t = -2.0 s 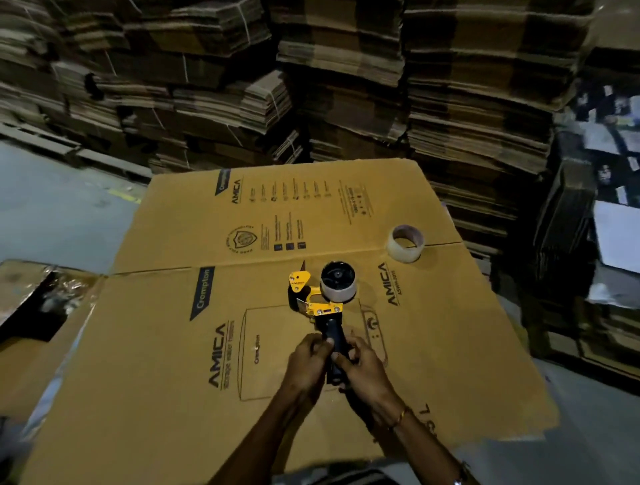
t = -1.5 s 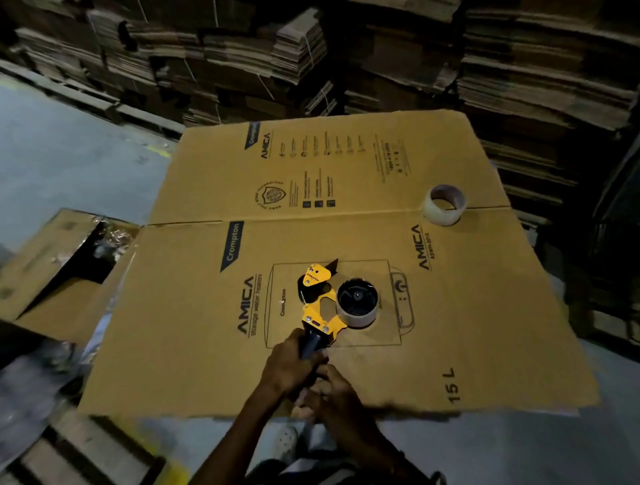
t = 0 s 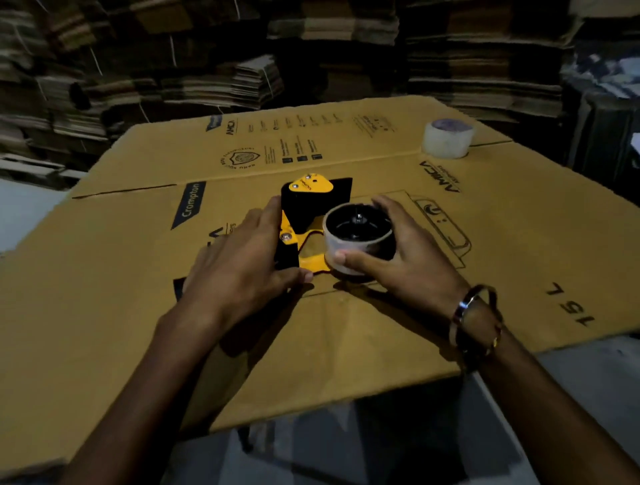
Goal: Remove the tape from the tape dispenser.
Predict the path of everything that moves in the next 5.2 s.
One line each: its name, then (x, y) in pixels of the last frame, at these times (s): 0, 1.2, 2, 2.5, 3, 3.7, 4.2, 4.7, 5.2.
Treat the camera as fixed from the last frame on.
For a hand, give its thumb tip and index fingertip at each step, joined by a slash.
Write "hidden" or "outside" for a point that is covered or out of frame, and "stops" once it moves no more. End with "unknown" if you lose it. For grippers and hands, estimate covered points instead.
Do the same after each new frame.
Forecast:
yellow and black tape dispenser: (298, 232) (297, 248) (288, 253) (285, 270) (288, 256) stops
nearly empty tape roll: (358, 240) (368, 256) (360, 275) (354, 290) (339, 293) (358, 276) stops
left hand: (313, 275)/(289, 186) (307, 289)/(256, 202) (299, 283)/(258, 231) (315, 328)/(300, 289) (349, 345)/(305, 238) (368, 316)/(310, 238) (366, 315)/(317, 258) (380, 323)/(320, 277) (379, 317)/(315, 279)
right hand: (339, 258)/(369, 191) (342, 307)/(378, 203) (338, 325)/(374, 206) (335, 317)/(361, 214) (329, 341)/(342, 230) (342, 318)/(362, 226) (342, 320)/(358, 223) (340, 322)/(355, 233) (341, 325)/(355, 229)

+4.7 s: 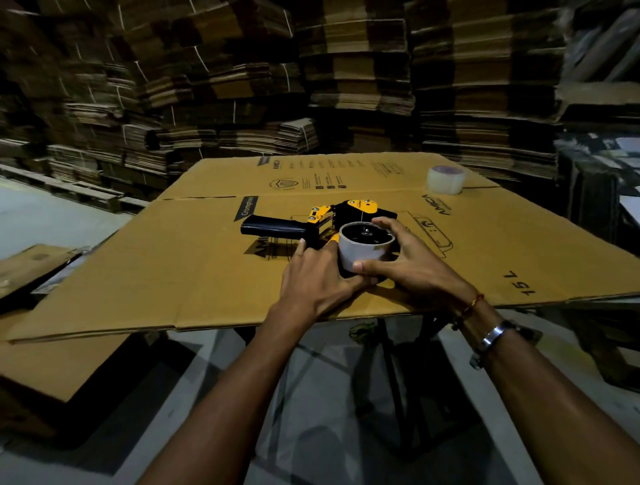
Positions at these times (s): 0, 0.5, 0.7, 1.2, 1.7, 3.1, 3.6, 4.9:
left hand: (380, 272)/(341, 251) (379, 269)/(338, 253) (379, 271)/(338, 254) (364, 275)/(346, 224) (368, 270)/(341, 219) (364, 275)/(345, 227) (347, 265)/(343, 224) (373, 265)/(344, 219)
right hand: (354, 267)/(367, 221) (354, 267)/(367, 217) (355, 270)/(366, 222) (347, 263)/(361, 221) (341, 259)/(357, 220) (341, 255)/(361, 220) (342, 250)/(361, 215) (346, 265)/(371, 205)

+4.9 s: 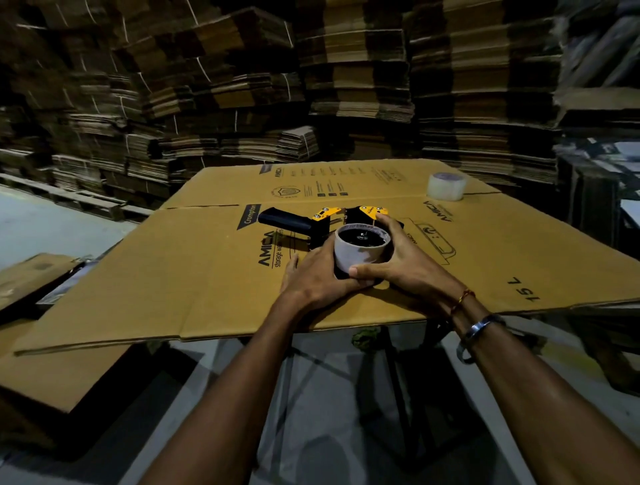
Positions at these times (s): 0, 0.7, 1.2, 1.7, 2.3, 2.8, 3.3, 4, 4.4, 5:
left hand: (377, 274)/(346, 227) (376, 280)/(345, 232) (379, 279)/(349, 235) (377, 277)/(346, 237) (377, 278)/(347, 239) (374, 284)/(351, 234) (382, 284)/(354, 232) (376, 280)/(346, 234) (378, 283)/(352, 244) (378, 282)/(351, 241)
right hand: (349, 273)/(374, 213) (347, 270)/(363, 226) (349, 271)/(365, 227) (351, 264)/(364, 226) (344, 262)/(363, 226) (346, 267)/(367, 221) (347, 267)/(365, 220) (346, 265)/(364, 222) (349, 265)/(367, 217) (349, 266)/(366, 217)

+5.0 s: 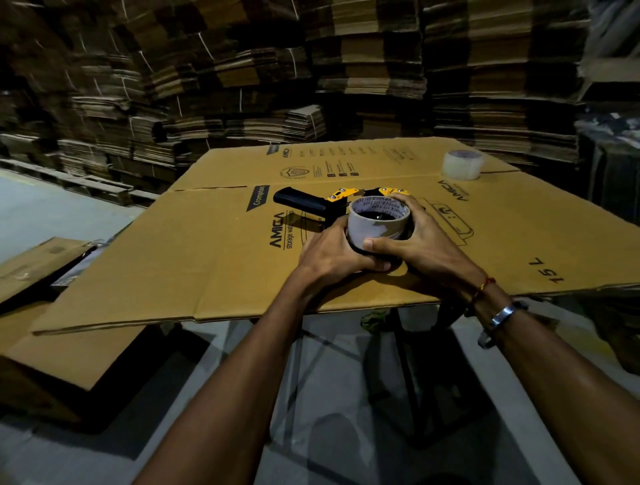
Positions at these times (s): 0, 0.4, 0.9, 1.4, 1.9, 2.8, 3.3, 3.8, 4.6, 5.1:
left hand: (394, 263)/(365, 221) (395, 264)/(369, 223) (395, 265)/(371, 226) (391, 262)/(370, 225) (407, 263)/(372, 210) (396, 268)/(375, 213) (402, 265)/(377, 211) (398, 264)/(372, 216) stops
right hand: (364, 247)/(381, 196) (360, 248)/(390, 182) (367, 248)/(379, 194) (361, 241)/(377, 194) (362, 240)/(379, 196) (357, 250)/(380, 193) (358, 244)/(384, 191) (364, 240)/(388, 190) (360, 241)/(386, 191) (368, 239)/(381, 193)

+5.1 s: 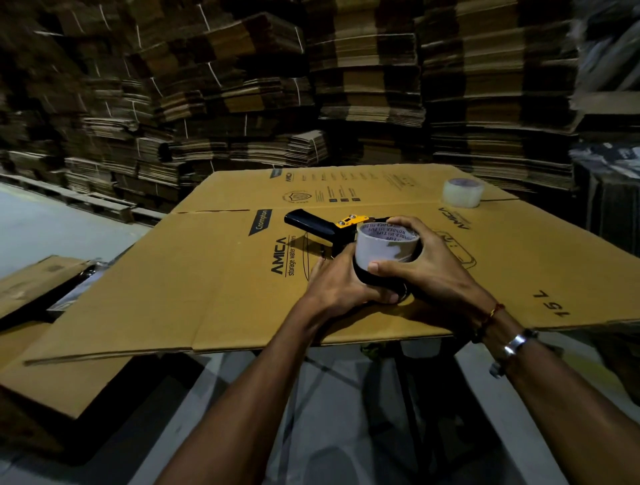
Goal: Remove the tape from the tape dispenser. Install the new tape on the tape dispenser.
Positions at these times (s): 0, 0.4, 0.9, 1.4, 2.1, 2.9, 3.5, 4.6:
yellow and black tape dispenser: (346, 229) (346, 230) (345, 231) (355, 236) (333, 222) (328, 222) stops
nearly empty tape roll: (386, 247) (387, 245) (387, 242) (444, 227) (449, 264) (462, 263) stops
full clear tape roll: (462, 193) (462, 193) (462, 193) (462, 193) (462, 193) (462, 193) (468, 197) (383, 232)
left hand: (402, 296)/(375, 245) (404, 297)/(379, 245) (402, 299)/(377, 247) (404, 292)/(367, 244) (383, 259)/(335, 212) (456, 209)/(449, 216) (443, 213)/(443, 214) (374, 226)/(355, 192)
right hand: (371, 269)/(384, 222) (365, 274)/(387, 218) (372, 259)/(389, 218) (440, 231)/(448, 214) (437, 277)/(460, 232) (466, 210)/(492, 192) (464, 202)/(476, 196) (411, 231)/(405, 227)

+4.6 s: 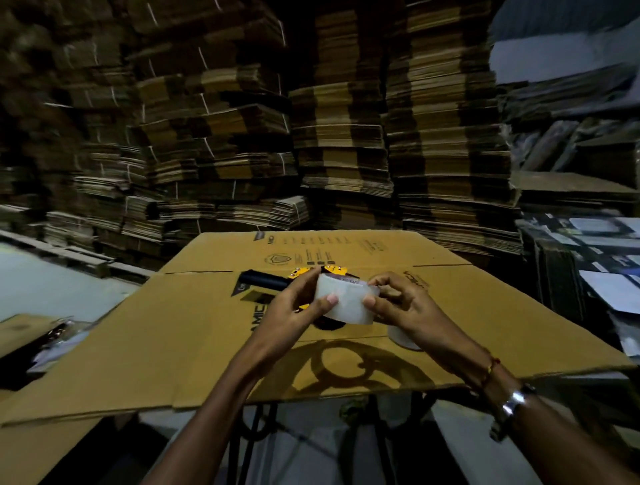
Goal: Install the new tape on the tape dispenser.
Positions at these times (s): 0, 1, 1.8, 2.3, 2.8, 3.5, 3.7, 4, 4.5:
full clear tape roll: (346, 298) (350, 328) (334, 326) (335, 323) (334, 330) (338, 331) (340, 328) (341, 326) (335, 324)
left hand: (337, 294)/(324, 264) (335, 317)/(334, 300) (339, 322)/(321, 298) (325, 309)/(326, 297) (338, 331)/(316, 299) (334, 325)/(320, 296) stops
right hand: (367, 298)/(364, 294) (351, 336)/(362, 306) (362, 318)/(356, 316) (357, 315)/(350, 312) (347, 330)/(346, 319) (362, 315)/(351, 313) (364, 313)/(361, 301) (370, 313)/(368, 306) (351, 326)/(364, 320)

